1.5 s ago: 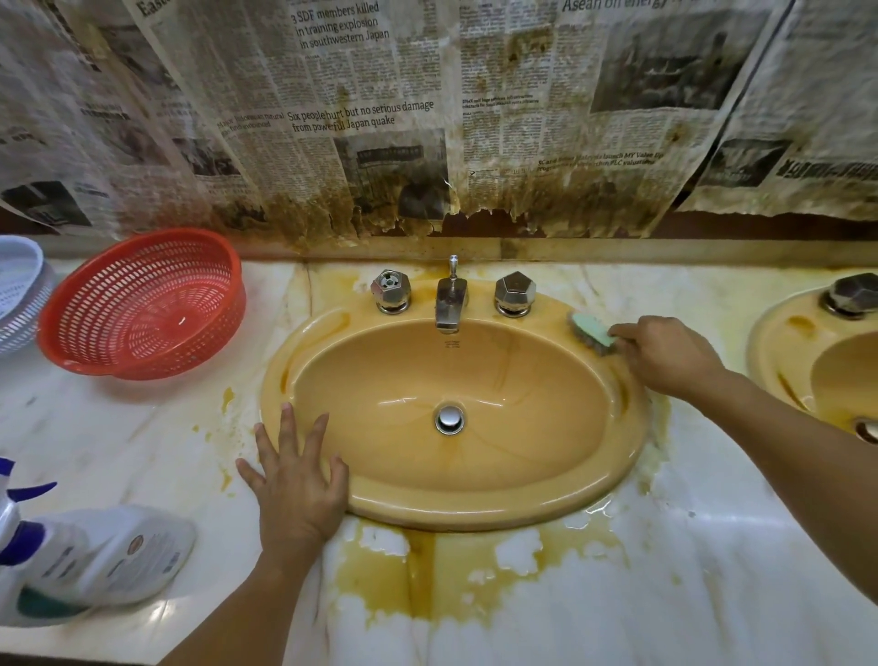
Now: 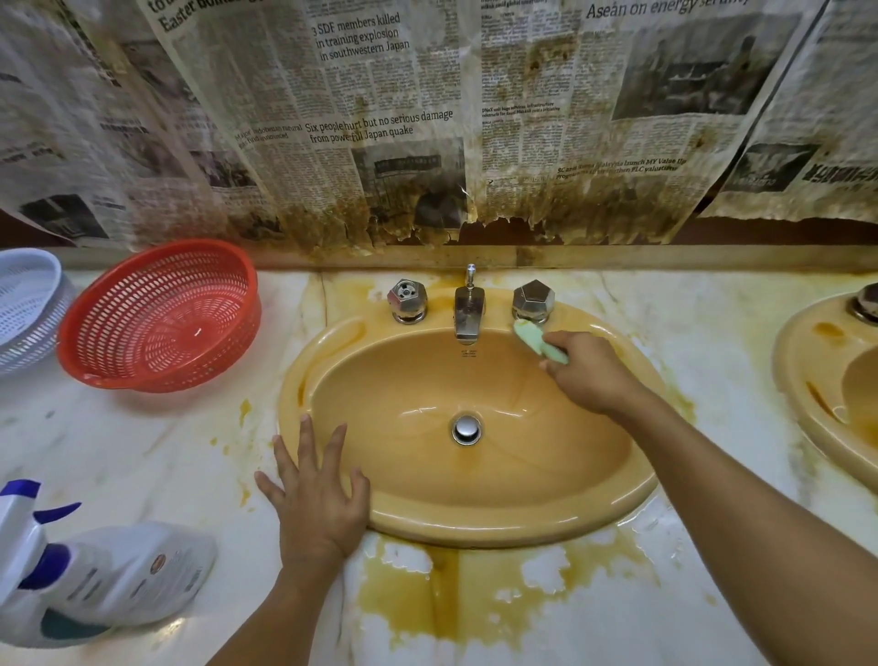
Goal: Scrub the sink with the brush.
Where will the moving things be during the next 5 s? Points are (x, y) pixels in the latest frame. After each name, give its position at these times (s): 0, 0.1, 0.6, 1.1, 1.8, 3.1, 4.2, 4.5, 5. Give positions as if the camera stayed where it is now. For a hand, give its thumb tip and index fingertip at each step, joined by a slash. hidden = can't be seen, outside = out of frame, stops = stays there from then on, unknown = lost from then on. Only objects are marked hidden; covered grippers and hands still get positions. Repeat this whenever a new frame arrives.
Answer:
light green scrub brush: (545, 347) (527, 355) (505, 310) (501, 306) (500, 321) (502, 304) (500, 285) (487, 291) (472, 308)
right hand: (544, 361)/(536, 354) (527, 366)/(519, 347) (500, 318)/(510, 300) (496, 314)/(505, 298) (506, 334)/(497, 323) (519, 305)/(509, 303) (513, 284)/(506, 292) (498, 283)/(489, 285) (487, 298)/(483, 304)

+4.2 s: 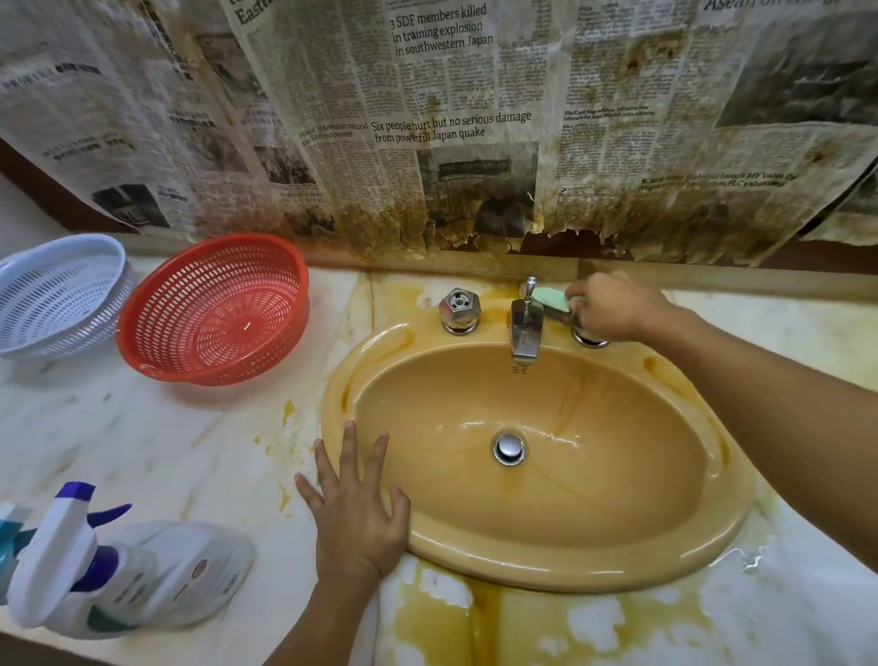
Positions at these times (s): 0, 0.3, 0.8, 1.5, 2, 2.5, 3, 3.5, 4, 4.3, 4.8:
light green scrub brush: (562, 302) (550, 309) (534, 328) (605, 484) (632, 476) (556, 450) (568, 482) (569, 497) (576, 473) (572, 466) (569, 429)
left hand: (395, 488)/(383, 438) (395, 486)/(382, 436) (392, 487)/(381, 436) (394, 492)/(387, 446) (389, 492)/(385, 484) (385, 490)/(380, 471) (383, 488)/(380, 471) (383, 487)/(380, 472) (382, 487)/(380, 472) (381, 487)/(379, 470) (381, 485)/(375, 461)
right hand: (577, 302)/(567, 309) (564, 303)/(552, 302) (554, 319)/(546, 324) (613, 523)/(613, 482) (644, 472)/(654, 472) (567, 453)/(566, 456) (580, 478)/(576, 480) (580, 501)/(569, 498) (588, 471)/(577, 460) (589, 463)/(580, 461) (594, 429)/(583, 421)

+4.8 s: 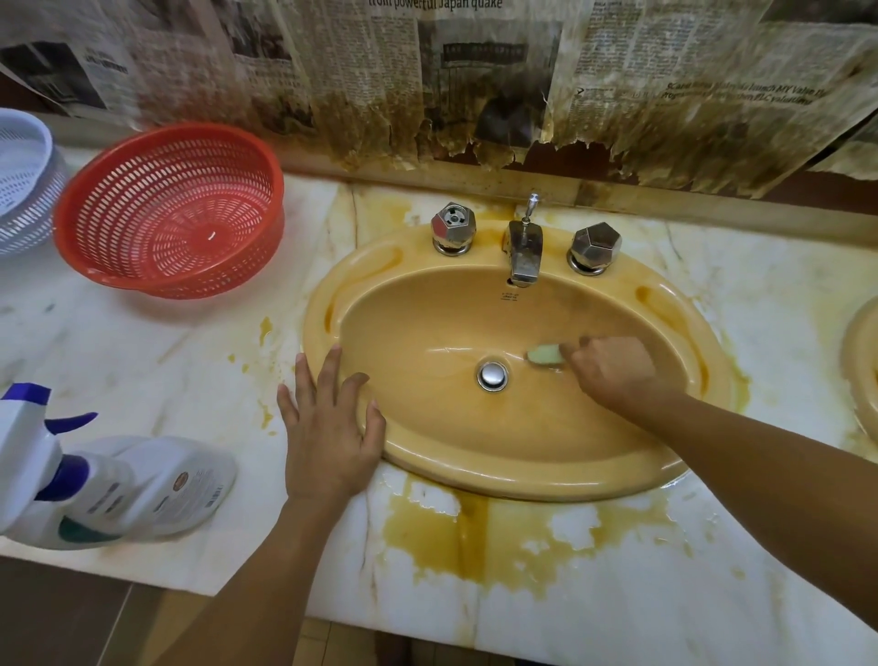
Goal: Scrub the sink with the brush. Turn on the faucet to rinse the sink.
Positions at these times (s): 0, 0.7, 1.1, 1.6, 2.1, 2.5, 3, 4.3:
light green scrub brush: (557, 356) (552, 384) (570, 330) (564, 299) (513, 362) (444, 420) (290, 435) (268, 441)
left hand: (370, 404)/(362, 382) (370, 405)/(360, 377) (368, 406)/(358, 378) (369, 404)/(357, 374) (360, 404)/(351, 371) (349, 435)/(343, 384) (261, 544)/(251, 495) (414, 403)/(402, 411)
right hand: (582, 355)/(570, 349) (570, 377)/(562, 372) (602, 328)/(582, 317) (584, 307)/(574, 282) (539, 397)/(514, 357) (466, 465)/(455, 413) (329, 487)/(306, 439) (615, 276)/(625, 243)

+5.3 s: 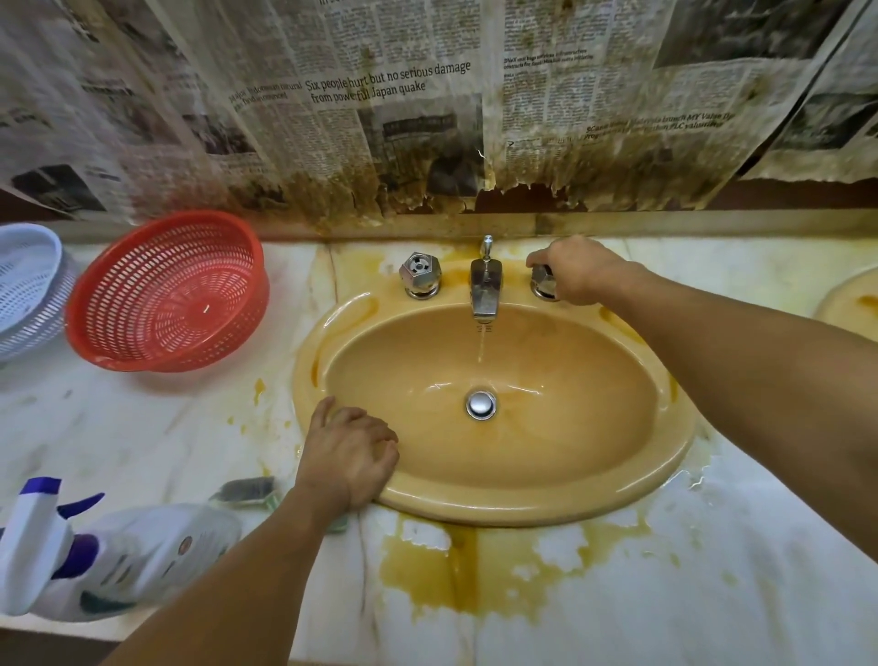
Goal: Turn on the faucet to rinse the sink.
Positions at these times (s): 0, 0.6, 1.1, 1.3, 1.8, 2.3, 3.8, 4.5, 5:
left hand: (392, 440)/(394, 444) (389, 439)/(392, 442) (389, 440)/(393, 440) (385, 440)/(391, 442) (380, 441)/(395, 433) (382, 440)/(396, 422) (431, 429)/(436, 386) (445, 452)/(453, 416) (423, 431)/(431, 383)
right hand: (557, 275)/(538, 270) (557, 270)/(531, 274) (572, 299)/(527, 259) (550, 313)/(542, 271) (550, 421)/(537, 415) (533, 353)/(510, 367) (501, 309)/(469, 349) (508, 320)/(472, 345) (513, 340)/(484, 360)

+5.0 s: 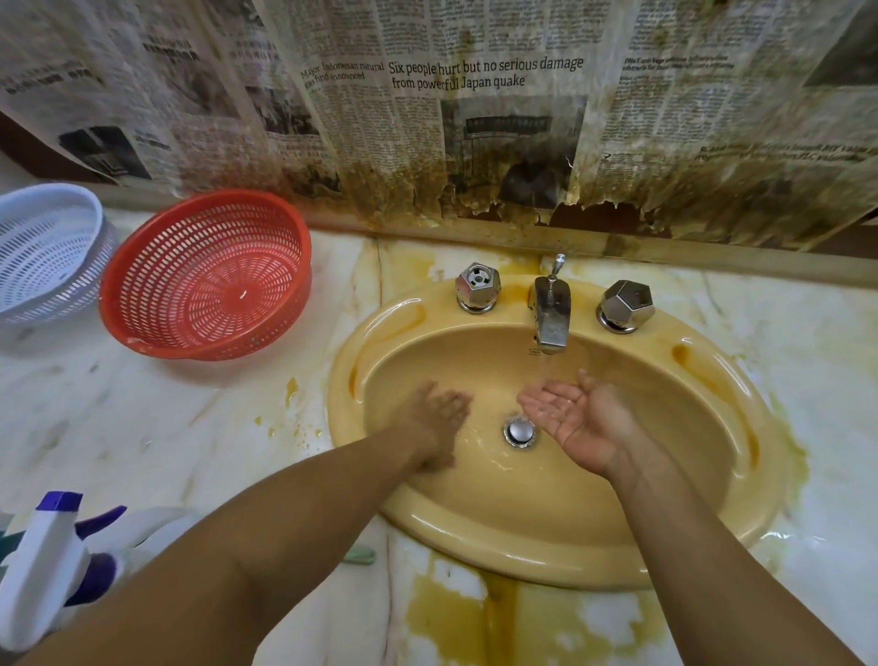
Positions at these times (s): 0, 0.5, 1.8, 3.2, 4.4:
left hand: (458, 454)/(469, 402) (437, 454)/(454, 402) (418, 486)/(414, 465) (411, 455)/(420, 430) (455, 422)/(481, 389)
right hand: (574, 373)/(535, 389) (580, 363)/(531, 373) (547, 369)/(523, 360) (569, 380)/(536, 384) (570, 385)/(534, 387)

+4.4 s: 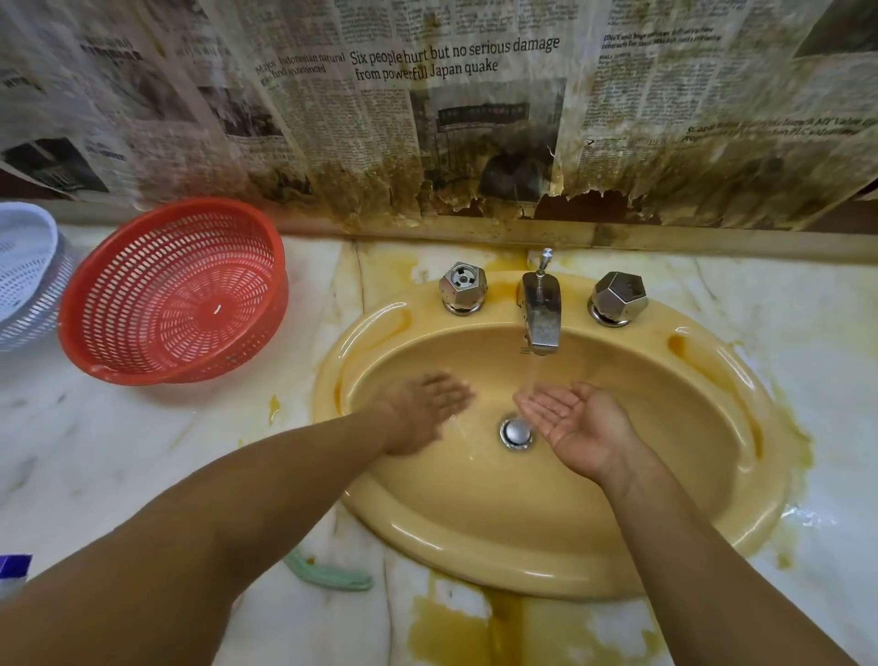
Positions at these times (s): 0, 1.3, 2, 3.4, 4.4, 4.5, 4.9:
left hand: (448, 429)/(473, 392) (409, 478)/(409, 453) (437, 501)/(426, 514) (445, 491)/(432, 505) (504, 421)/(520, 431) (505, 385)/(522, 389) (534, 363)/(560, 362)
right hand: (565, 383)/(528, 388) (476, 403)/(453, 425) (544, 365)/(507, 373) (534, 393)/(504, 408) (634, 476)/(628, 496) (628, 471)/(619, 494) (622, 471)/(624, 502)

